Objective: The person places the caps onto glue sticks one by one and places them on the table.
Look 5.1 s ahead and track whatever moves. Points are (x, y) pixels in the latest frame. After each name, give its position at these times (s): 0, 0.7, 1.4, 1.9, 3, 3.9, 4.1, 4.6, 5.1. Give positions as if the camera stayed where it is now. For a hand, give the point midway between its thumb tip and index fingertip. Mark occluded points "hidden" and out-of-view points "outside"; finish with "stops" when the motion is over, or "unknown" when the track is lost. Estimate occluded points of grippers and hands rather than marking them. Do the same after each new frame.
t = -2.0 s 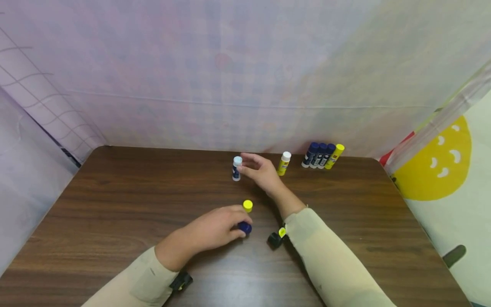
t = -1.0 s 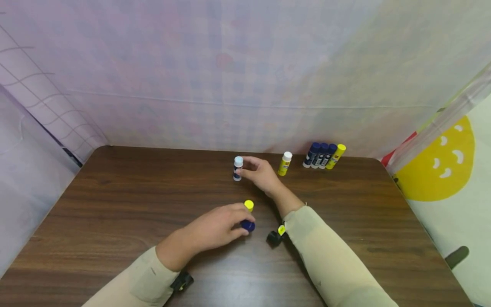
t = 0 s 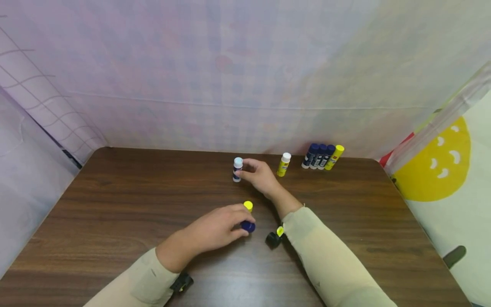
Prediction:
dark blue glue stick: (237, 171) (242, 169) (258, 175) (267, 182) (271, 188) (266, 197) (266, 199) (263, 202) (264, 205)
dark blue cap: (248, 226) (249, 226) (250, 225) (250, 225) (248, 206) (245, 200) stops
right hand: (243, 168) (249, 166) (264, 173) (272, 179) (276, 185) (270, 195) (269, 197) (264, 201) (263, 205)

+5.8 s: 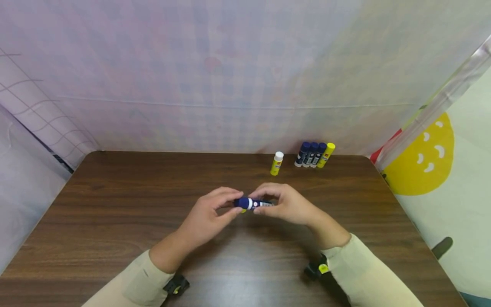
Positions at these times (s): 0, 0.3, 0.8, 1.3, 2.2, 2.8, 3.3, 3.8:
dark blue glue stick: (259, 204) (260, 204) (258, 206) (258, 207) (261, 198) (270, 186) (289, 168) (316, 153)
dark blue cap: (242, 202) (243, 204) (244, 204) (243, 205) (249, 194) (260, 180) (285, 155) (317, 139)
left hand: (250, 202) (251, 203) (251, 203) (250, 203) (258, 192) (261, 180) (262, 180) (261, 186)
right hand: (258, 205) (258, 206) (256, 207) (256, 207) (260, 199) (272, 186) (292, 165) (319, 148)

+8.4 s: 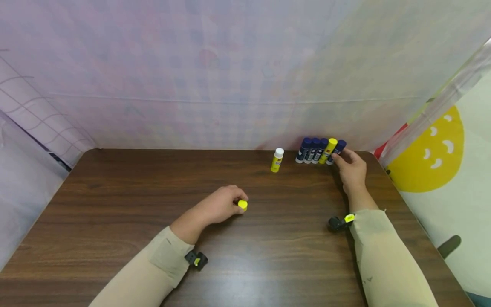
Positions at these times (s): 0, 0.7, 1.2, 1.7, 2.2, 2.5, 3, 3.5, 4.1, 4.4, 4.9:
right hand: (341, 150) (341, 149) (344, 149) (346, 149) (349, 149) (349, 148) (350, 146) (343, 145) (331, 144) (324, 144) (316, 145)

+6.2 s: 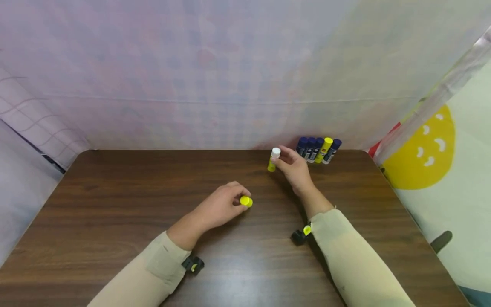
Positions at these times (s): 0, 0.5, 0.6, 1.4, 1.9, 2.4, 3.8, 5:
yellow glue stick: (273, 160) (273, 160) (273, 160) (273, 160) (274, 160) (272, 160) (272, 163) (258, 179)
yellow cap: (246, 201) (246, 201) (246, 201) (247, 201) (248, 201) (247, 200) (241, 184) (237, 175)
left hand: (257, 202) (257, 202) (257, 202) (257, 202) (258, 202) (256, 201) (250, 186) (245, 178)
right hand: (281, 152) (279, 157) (278, 157) (278, 158) (279, 158) (277, 158) (277, 161) (262, 178)

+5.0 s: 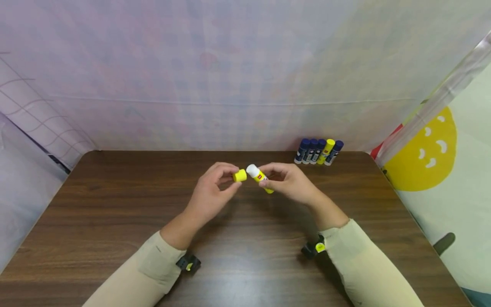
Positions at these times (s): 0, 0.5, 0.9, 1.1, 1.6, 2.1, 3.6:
yellow cap: (240, 176) (240, 176) (241, 178) (241, 178) (243, 180) (244, 182) (246, 184)
right hand: (264, 178) (262, 182) (262, 183) (262, 183) (262, 184) (261, 186) (259, 188)

